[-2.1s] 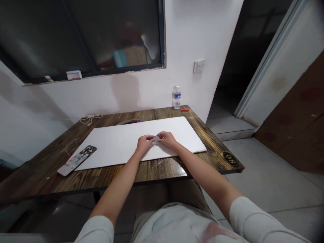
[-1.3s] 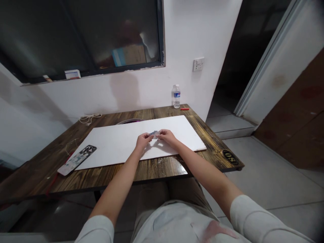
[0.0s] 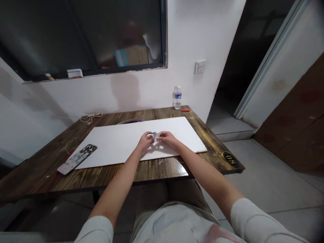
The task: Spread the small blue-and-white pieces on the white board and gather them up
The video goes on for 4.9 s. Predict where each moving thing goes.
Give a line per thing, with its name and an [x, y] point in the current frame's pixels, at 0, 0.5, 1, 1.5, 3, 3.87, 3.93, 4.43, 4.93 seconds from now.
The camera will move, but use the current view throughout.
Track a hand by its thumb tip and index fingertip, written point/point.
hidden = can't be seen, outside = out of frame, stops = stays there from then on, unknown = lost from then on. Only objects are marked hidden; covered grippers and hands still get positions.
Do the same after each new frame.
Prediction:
left hand: [156, 137]/[152, 134] [158, 138]/[153, 135] [157, 138]/[152, 138] [156, 135]/[152, 136] [157, 141]/[158, 141] [153, 138]/[151, 134] [153, 138]/[152, 134] [158, 144]/[161, 139] [158, 141]/[159, 138]
right hand: [156, 139]/[157, 138] [156, 140]/[155, 137] [156, 139]/[157, 139] [156, 137]/[157, 137] [160, 142]/[161, 141] [165, 133]/[164, 134] [165, 133]/[162, 132] [165, 137]/[165, 140] [165, 139]/[162, 140]

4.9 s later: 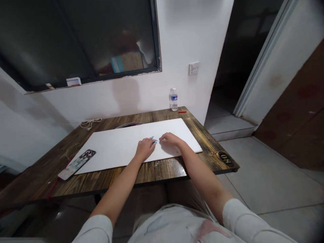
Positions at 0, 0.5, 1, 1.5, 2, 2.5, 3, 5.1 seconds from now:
left hand: [155, 144]/[156, 141] [159, 139]/[160, 135] [151, 148]/[153, 142] [161, 144]/[161, 138] [146, 145]/[148, 141] [160, 139]/[162, 136] [151, 151]/[151, 144] [144, 152]/[148, 150]

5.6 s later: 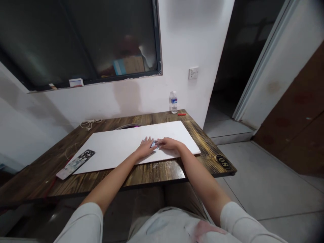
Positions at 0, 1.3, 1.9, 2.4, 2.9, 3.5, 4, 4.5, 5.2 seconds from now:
left hand: [157, 147]/[154, 139] [159, 146]/[161, 143] [146, 151]/[146, 147] [161, 137]/[164, 135] [147, 157]/[148, 149] [160, 148]/[163, 142] [147, 142]/[148, 139] [164, 150]/[166, 145] [156, 145]/[156, 141]
right hand: [159, 148]/[154, 145] [163, 133]/[161, 134] [163, 135]/[161, 136] [162, 140]/[164, 139] [164, 143]/[163, 141] [159, 147]/[160, 144] [161, 139]/[165, 140] [166, 132]/[167, 136] [161, 148]/[160, 145]

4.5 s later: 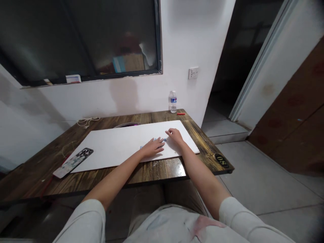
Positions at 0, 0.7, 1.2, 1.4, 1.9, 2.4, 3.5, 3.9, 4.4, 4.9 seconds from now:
small blue-and-white pieces: [156, 142] [155, 143] [154, 141] [153, 141] [151, 143] [150, 142] [149, 142] [149, 142] [150, 141] [151, 139]
left hand: [163, 149]/[165, 144] [156, 143]/[156, 139] [155, 155]/[158, 147] [148, 154]/[149, 145] [154, 151]/[156, 146] [145, 147]/[149, 145] [145, 147]/[148, 146] [145, 147]/[148, 146] [148, 149]/[150, 146] [153, 145]/[155, 141]
right hand: [166, 131]/[167, 135] [161, 147]/[159, 144] [164, 135]/[162, 136] [163, 136]/[162, 137] [158, 147]/[154, 142] [159, 143]/[157, 142] [157, 141]/[157, 142] [156, 138]/[155, 139] [160, 143]/[160, 142] [156, 141]/[158, 140]

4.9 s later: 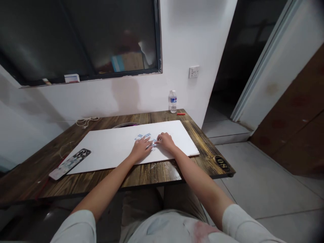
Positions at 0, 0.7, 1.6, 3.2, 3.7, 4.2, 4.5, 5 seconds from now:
small blue-and-white pieces: [150, 140] [150, 140] [146, 141] [156, 142] [155, 142] [149, 143] [152, 141] [152, 143]
left hand: [152, 147]/[154, 143] [146, 141]/[145, 136] [140, 155]/[139, 146] [157, 138]/[157, 133] [161, 159]/[165, 148] [151, 147]/[152, 139] [153, 143]/[155, 138] [152, 148]/[155, 144]
right hand: [155, 143]/[157, 142] [157, 144]/[156, 145] [160, 147]/[159, 146] [166, 141]/[164, 141] [169, 140]/[166, 140] [162, 140]/[159, 139] [159, 141]/[155, 137] [157, 143]/[154, 140]

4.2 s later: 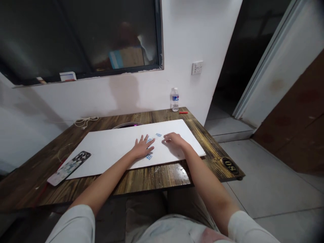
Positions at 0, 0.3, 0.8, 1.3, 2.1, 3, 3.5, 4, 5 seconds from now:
left hand: [154, 147]/[155, 139] [156, 144]/[158, 138] [155, 149]/[158, 144] [154, 149]/[156, 142] [153, 148]/[151, 141] [151, 153]/[155, 150] [149, 153]/[152, 151] [150, 152]/[152, 145] [148, 149]/[151, 148]
right hand: [166, 140]/[162, 139] [162, 141]/[157, 137] [160, 144]/[157, 141] [162, 144]/[158, 141] [159, 145]/[157, 143] [164, 142]/[161, 141] [166, 143]/[165, 138] [157, 146]/[155, 146] [157, 149]/[154, 145]

